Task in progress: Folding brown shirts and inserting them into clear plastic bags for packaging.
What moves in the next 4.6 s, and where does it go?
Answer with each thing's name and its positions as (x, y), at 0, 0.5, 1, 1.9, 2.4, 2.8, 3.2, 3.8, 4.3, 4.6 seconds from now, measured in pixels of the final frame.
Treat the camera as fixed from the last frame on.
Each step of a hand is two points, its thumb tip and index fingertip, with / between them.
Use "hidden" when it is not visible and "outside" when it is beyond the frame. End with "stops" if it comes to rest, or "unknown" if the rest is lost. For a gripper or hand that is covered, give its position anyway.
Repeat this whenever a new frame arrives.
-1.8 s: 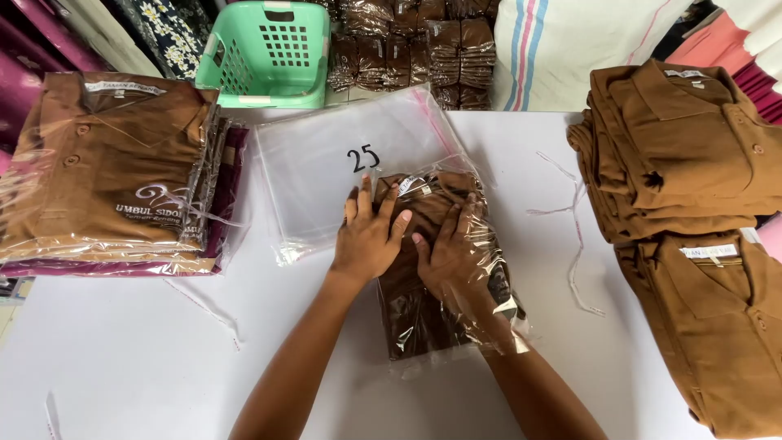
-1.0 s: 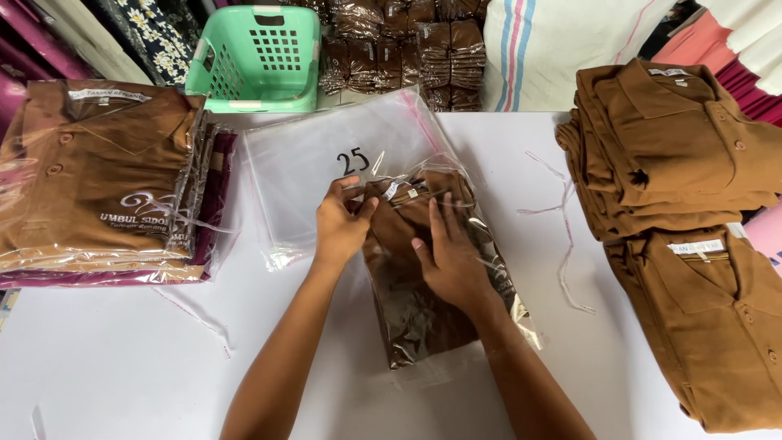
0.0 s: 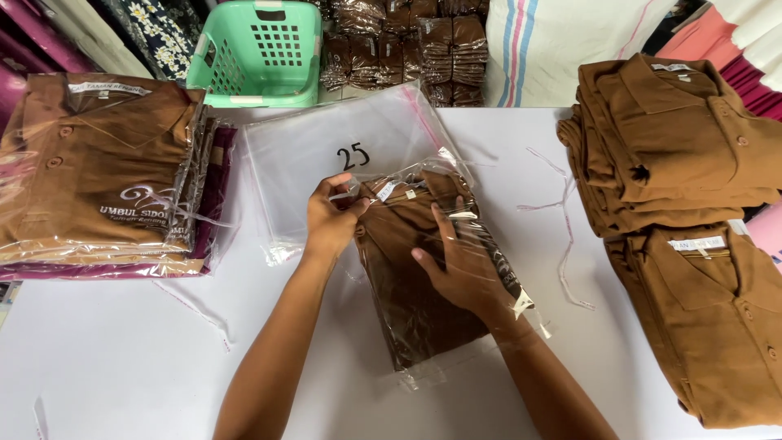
left hand: (366, 202)/(350, 178) (383, 198)/(359, 178) (360, 195)/(345, 181) (364, 196)/(333, 181) (388, 302)/(376, 300) (379, 303)/(371, 293) (376, 326)/(370, 316) (377, 231)/(354, 220) (380, 220)/(371, 207) (375, 229)/(368, 226)
right hand: (416, 254)/(435, 206) (415, 304)/(433, 247) (426, 300)/(437, 245) (457, 406)/(468, 326) (521, 293)/(510, 293) (512, 305)/(512, 293) (517, 313)/(510, 308) (479, 258)/(491, 240) (473, 233)/(498, 212) (461, 227)/(466, 213)

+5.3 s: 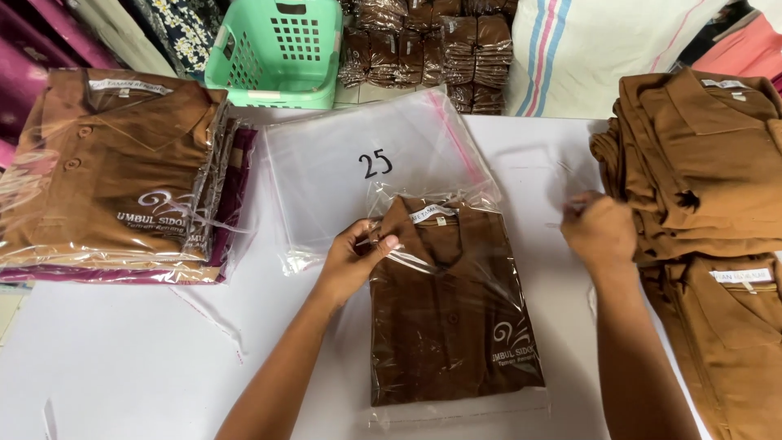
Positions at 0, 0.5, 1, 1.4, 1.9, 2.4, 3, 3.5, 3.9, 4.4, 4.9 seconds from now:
brown polo shirt in clear plastic bag: (450, 302) (451, 300) (450, 297) (453, 310) (452, 306) (451, 307) (448, 299) (441, 293) (446, 292) (440, 296) (443, 288)
thin plastic adhesive backing strip: (550, 169) (546, 193) stops
left hand: (394, 239)/(387, 230) (391, 238)/(381, 228) (367, 221)/(377, 225) (369, 206)/(380, 214) (374, 195)/(381, 206) (386, 251)/(369, 203) (369, 229)/(355, 204) (377, 228)/(368, 207) (424, 294)/(410, 246) (390, 301)/(388, 265) (430, 397)/(435, 392)
right hand: (560, 209)/(583, 214) (488, 240)/(504, 219) (488, 233)/(490, 222) (506, 217)/(500, 214) (502, 191)/(500, 195) (488, 247)/(493, 223) (497, 221)/(504, 194) (445, 277)/(430, 244) (478, 292)/(472, 252) (430, 392)/(433, 382) (432, 386)/(437, 379)

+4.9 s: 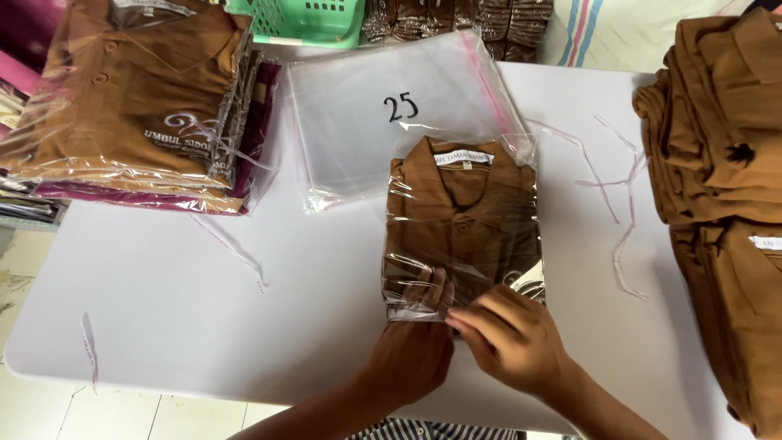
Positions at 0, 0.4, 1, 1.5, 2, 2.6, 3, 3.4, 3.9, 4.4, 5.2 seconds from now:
brown polo shirt in clear plastic bag: (464, 232) (468, 230) (464, 244) (461, 246) (458, 243) (499, 214) (449, 228) (433, 272) stops
left hand: (443, 339)/(449, 336) (479, 218)/(438, 204) (509, 228)/(442, 163) (463, 384)/(458, 320) (584, 301)/(514, 253) (468, 227)/(492, 174) (368, 252)/(369, 213) (378, 247)/(369, 233) (392, 199)/(386, 191) (395, 183)/(398, 162) (374, 259)/(358, 234)
right hand: (448, 321)/(454, 315) (444, 328)/(445, 320) (507, 254)/(514, 228) (512, 255)/(526, 217) (533, 210)/(543, 170) (565, 167)/(572, 158) (542, 201)/(536, 177) (502, 212)/(514, 193) (513, 207)/(506, 194) (516, 202)/(505, 195) (502, 294)/(512, 264)

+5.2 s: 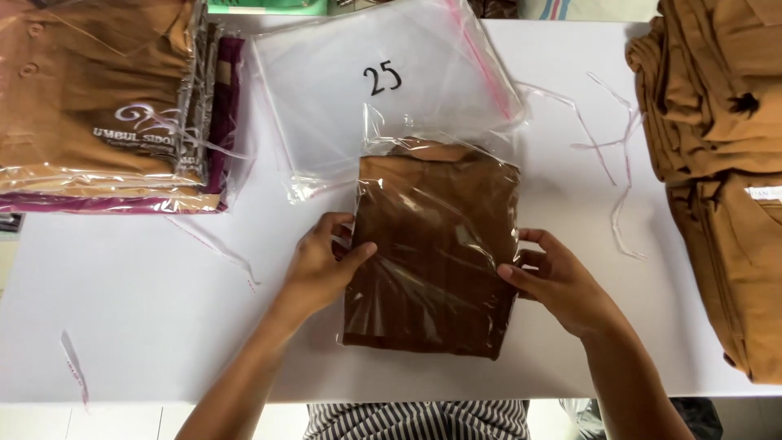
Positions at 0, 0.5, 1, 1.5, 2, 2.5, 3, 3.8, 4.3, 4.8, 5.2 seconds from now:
brown polo shirt in clear plastic bag: (434, 251) (437, 241) (437, 235) (440, 232) (444, 234) (443, 242) (451, 269) (454, 304) (457, 266) stops
left hand: (368, 244)/(348, 219) (361, 235)/(347, 207) (437, 359)/(435, 257) (411, 313)/(418, 297) (386, 317)/(389, 306) (373, 303)/(354, 287) (376, 327)/(368, 306) (375, 354)/(367, 341) (378, 319)/(372, 308) (403, 203)/(368, 197) (402, 182)/(391, 169)
right hand: (503, 268)/(510, 236) (509, 260)/(524, 212) (474, 309)/(466, 262) (517, 312)/(515, 307) (529, 314)/(530, 330) (528, 312)/(529, 280) (534, 337)/(530, 311) (536, 377)/(527, 371) (546, 341)/(536, 313) (542, 225)/(551, 217) (531, 195)/(536, 182)

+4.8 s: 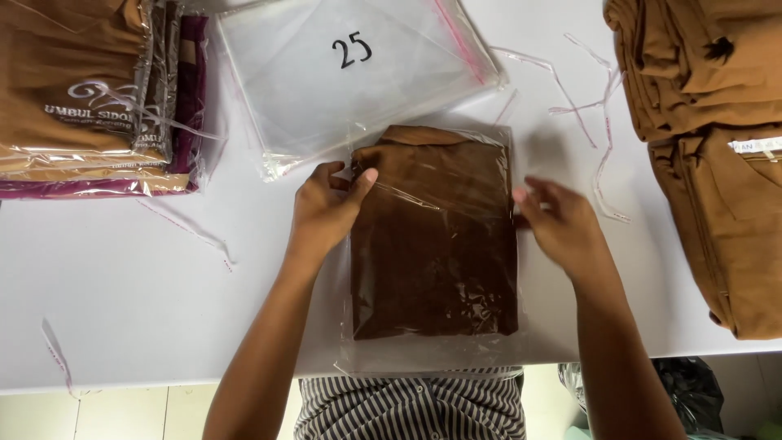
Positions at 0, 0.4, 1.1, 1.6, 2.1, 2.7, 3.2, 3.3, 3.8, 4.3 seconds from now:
brown polo shirt in clear plastic bag: (434, 237) (434, 235) (430, 236) (426, 231) (428, 232) (428, 231) (432, 231) (435, 231) (439, 211) (448, 214)
left hand: (374, 173)/(342, 172) (371, 152)/(362, 141) (378, 169)/(346, 129) (415, 169)/(405, 121) (399, 172)/(383, 131) (443, 363)/(447, 353) (467, 312)/(452, 257) (465, 260)/(446, 207) (480, 177)/(457, 139) (453, 189)/(471, 146)
right hand: (516, 188)/(527, 181) (504, 159)/(510, 147) (506, 130)/(503, 127) (466, 162)/(462, 129) (449, 255)/(446, 211) (463, 313)/(462, 303) (493, 318)/(492, 312) (496, 314)/(492, 307) (491, 287)/(484, 277) (481, 296)/(478, 291)

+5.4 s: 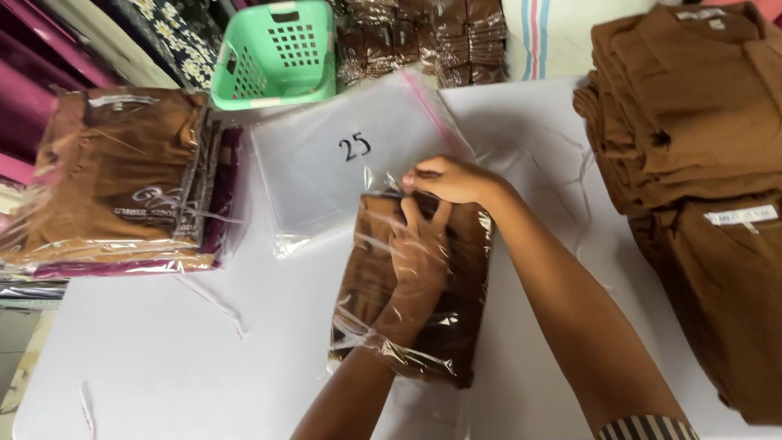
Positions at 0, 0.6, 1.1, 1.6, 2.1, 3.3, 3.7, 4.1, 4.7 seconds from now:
brown polo shirt in clear plastic bag: (413, 284) (407, 279) (404, 277) (401, 277) (401, 275) (408, 262) (416, 269) stops
left hand: (434, 210)/(441, 202) (407, 207)/(407, 202) (411, 208)/(411, 203) (395, 209)/(393, 193) (395, 204)/(392, 190) (457, 234)/(399, 193) (449, 297)/(416, 245) (411, 249)/(410, 221) (388, 230)/(384, 189)
right hand: (408, 182)/(407, 186) (415, 187)/(400, 185) (409, 183)/(399, 185) (408, 179)/(405, 185) (452, 195)/(455, 192) (472, 198)/(455, 165) (472, 198)/(467, 170) (429, 224)/(423, 189) (452, 220)/(435, 194)

